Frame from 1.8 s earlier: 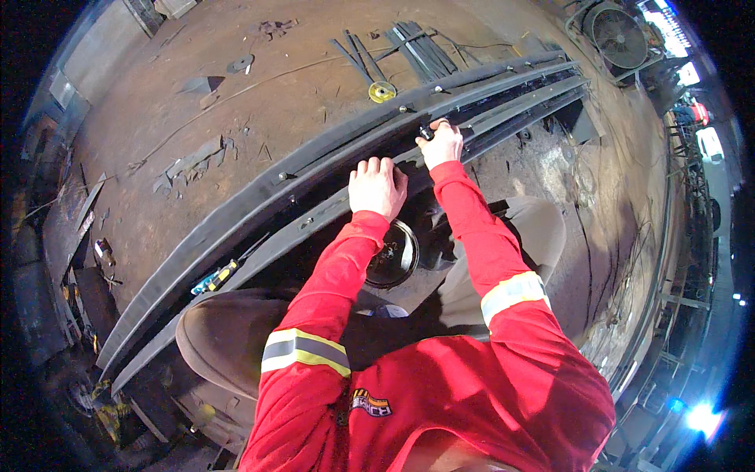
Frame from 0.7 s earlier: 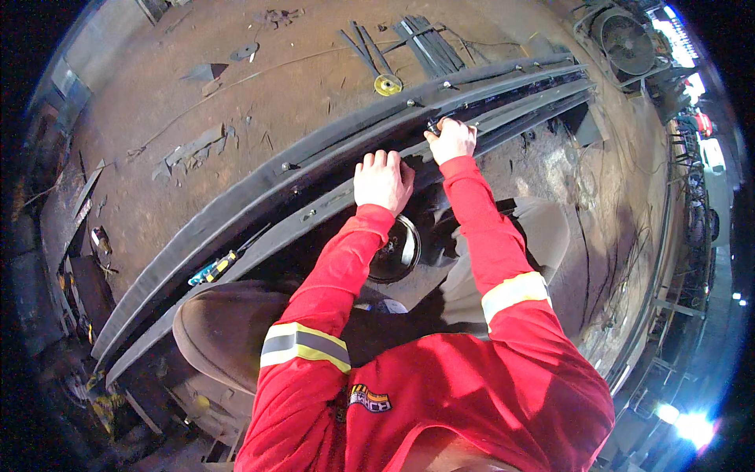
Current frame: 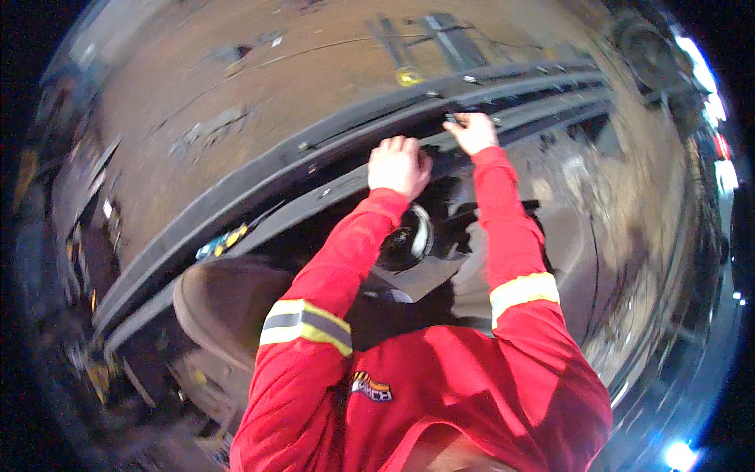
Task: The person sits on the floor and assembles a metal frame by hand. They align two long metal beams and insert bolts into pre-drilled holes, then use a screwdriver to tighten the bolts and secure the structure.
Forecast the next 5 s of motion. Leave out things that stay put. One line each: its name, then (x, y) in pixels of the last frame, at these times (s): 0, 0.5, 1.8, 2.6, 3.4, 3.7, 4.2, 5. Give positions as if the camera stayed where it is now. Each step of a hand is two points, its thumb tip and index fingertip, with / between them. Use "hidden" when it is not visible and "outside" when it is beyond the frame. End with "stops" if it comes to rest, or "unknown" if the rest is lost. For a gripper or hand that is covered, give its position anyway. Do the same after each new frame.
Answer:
screwdriver with orange and black handle: (242, 231) (242, 231) (414, 142) (423, 130) (511, 106) (547, 96) (418, 134) (415, 137)
left hand: (424, 157)/(413, 154) (237, 207)/(229, 207) (403, 150)/(406, 136) (416, 135)/(402, 119) (494, 106)/(502, 100) (530, 99)/(527, 83) (398, 141)/(396, 131) (409, 139)/(402, 133)

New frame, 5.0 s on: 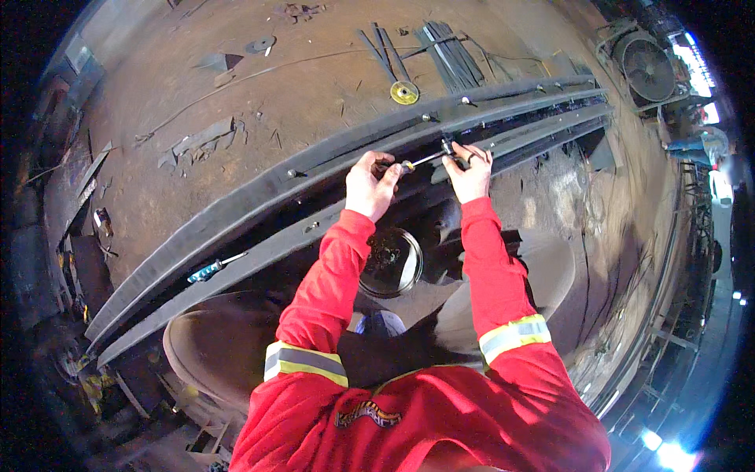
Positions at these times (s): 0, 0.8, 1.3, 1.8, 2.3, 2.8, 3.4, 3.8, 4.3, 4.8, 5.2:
screwdriver with orange and black handle: (406, 168) (499, 148) (459, 153) (396, 165) (407, 173) (412, 170) (469, 128) (490, 143) (394, 156) (401, 174) (404, 176)
small black bolt fitting: (447, 146) (456, 157) (456, 157) (455, 152) (456, 154) (459, 157) (463, 160) (453, 155) (450, 146) stops
left hand: (399, 168)/(392, 161) (524, 150)/(522, 150) (554, 124)/(551, 107) (379, 189)/(387, 166) (391, 199)/(398, 176) (402, 189)/(405, 180) (497, 137)/(497, 107) (529, 130)/(528, 117) (390, 157)/(380, 150) (390, 189)/(386, 174) (389, 193)/(396, 166)
right hand: (446, 157)/(453, 146) (453, 167)/(458, 157) (461, 170)/(463, 161) (457, 164)/(460, 153) (456, 165)/(461, 154) (459, 168)/(464, 155) (456, 165)/(459, 152) (445, 165)/(451, 155) (450, 155)/(456, 150) stops

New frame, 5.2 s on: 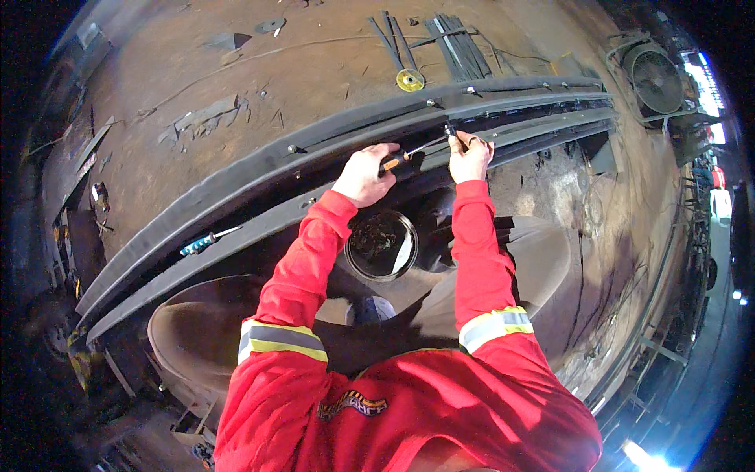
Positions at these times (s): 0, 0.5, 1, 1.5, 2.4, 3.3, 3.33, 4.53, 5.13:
screwdriver with orange and black handle: (403, 158) (402, 157) (401, 154) (414, 150) (418, 144) (398, 150) (399, 150) (401, 140) (386, 152)
left hand: (387, 174)/(396, 147) (387, 174)/(396, 150) (399, 163)/(396, 151) (405, 157)/(401, 153) (405, 156)/(399, 150) (399, 153)/(389, 146) (399, 152)/(390, 146) (390, 136)/(388, 136) (383, 162)/(389, 145)
right hand: (450, 138)/(455, 136) (450, 137)/(454, 134) (448, 136)/(452, 134) (456, 128)/(461, 125) (456, 133)/(446, 104) (450, 141)/(431, 106) (450, 141)/(431, 106) (446, 140)/(429, 108) (452, 139)/(437, 112)

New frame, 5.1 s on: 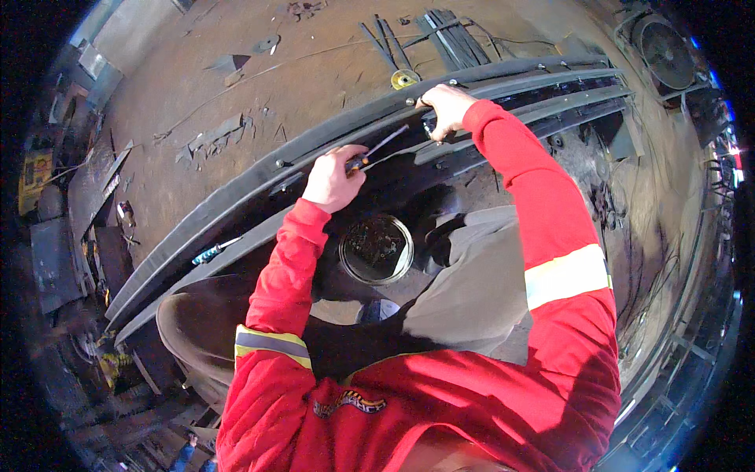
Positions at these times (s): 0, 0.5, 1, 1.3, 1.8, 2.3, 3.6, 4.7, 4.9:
screwdriver with orange and black handle: (365, 158) (382, 157) (382, 157) (383, 157) (384, 157) (384, 158) (399, 150) (388, 148) (386, 147)
left hand: (362, 169)/(367, 151) (377, 167)/(381, 152) (376, 168)/(381, 154) (377, 168)/(381, 153) (377, 168)/(382, 153) (375, 170)/(380, 154) (382, 172)/(388, 155) (397, 150)/(403, 137) (379, 157)/(381, 143)

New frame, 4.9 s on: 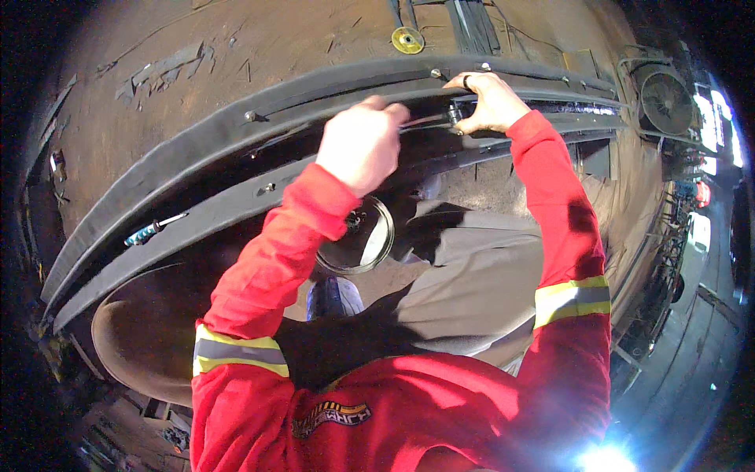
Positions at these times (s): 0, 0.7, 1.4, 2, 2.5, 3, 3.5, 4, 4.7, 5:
screwdriver with orange and black handle: (407, 124) (401, 132) (483, 65) (398, 96) (391, 165) (399, 161) (408, 167) (421, 144) (379, 129) (380, 130)
small black bolt fitting: (455, 114) (452, 116) (448, 112) (447, 112) (443, 107) (438, 101) (442, 105) stops
left hand: (396, 133)/(401, 116) (386, 143)/(390, 127) (485, 76)/(498, 46) (415, 70)/(406, 64) (444, 106)/(442, 124) (440, 111)/(436, 119) (446, 110)/(432, 124) (432, 140)/(461, 102) (369, 139)/(345, 130) (369, 136)/(349, 129)
right hand: (462, 123)/(448, 89) (461, 124)/(448, 88) (457, 121)/(455, 91) (456, 124)/(441, 86) (459, 124)/(442, 84) (453, 115)/(437, 89) (450, 110)/(437, 85) (452, 125)/(441, 85) stops

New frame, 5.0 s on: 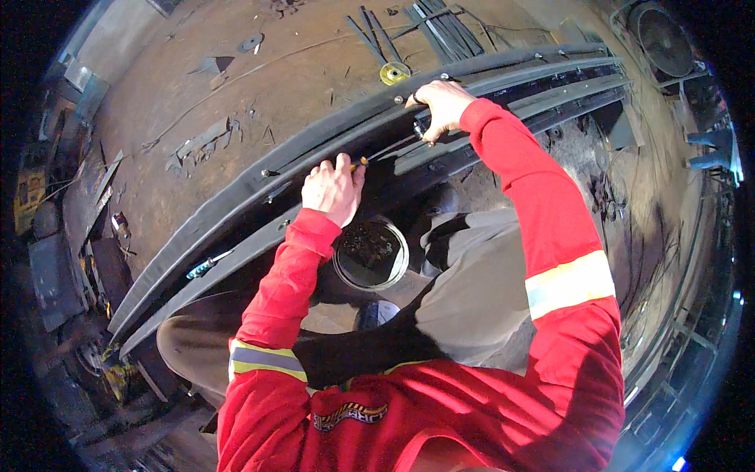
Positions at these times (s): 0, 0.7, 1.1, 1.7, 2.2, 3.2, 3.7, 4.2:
screwdriver with orange and black handle: (366, 162) (368, 163) (369, 163) (372, 162) (380, 158) (388, 152) (422, 127) hidden
left hand: (358, 169)/(341, 167) (362, 173)/(345, 171) (362, 172)/(347, 169) (359, 176)/(358, 160) (368, 171)/(369, 156) (382, 160)/(373, 152) (432, 109)/(427, 98) (490, 104)/(497, 100)
right hand: (433, 136)/(412, 104) (432, 136)/(414, 106) (432, 137)/(414, 106) (431, 137)/(411, 106) (435, 141)/(415, 107) (407, 122)/(405, 106) (403, 111)/(404, 97) (390, 99)/(406, 109)

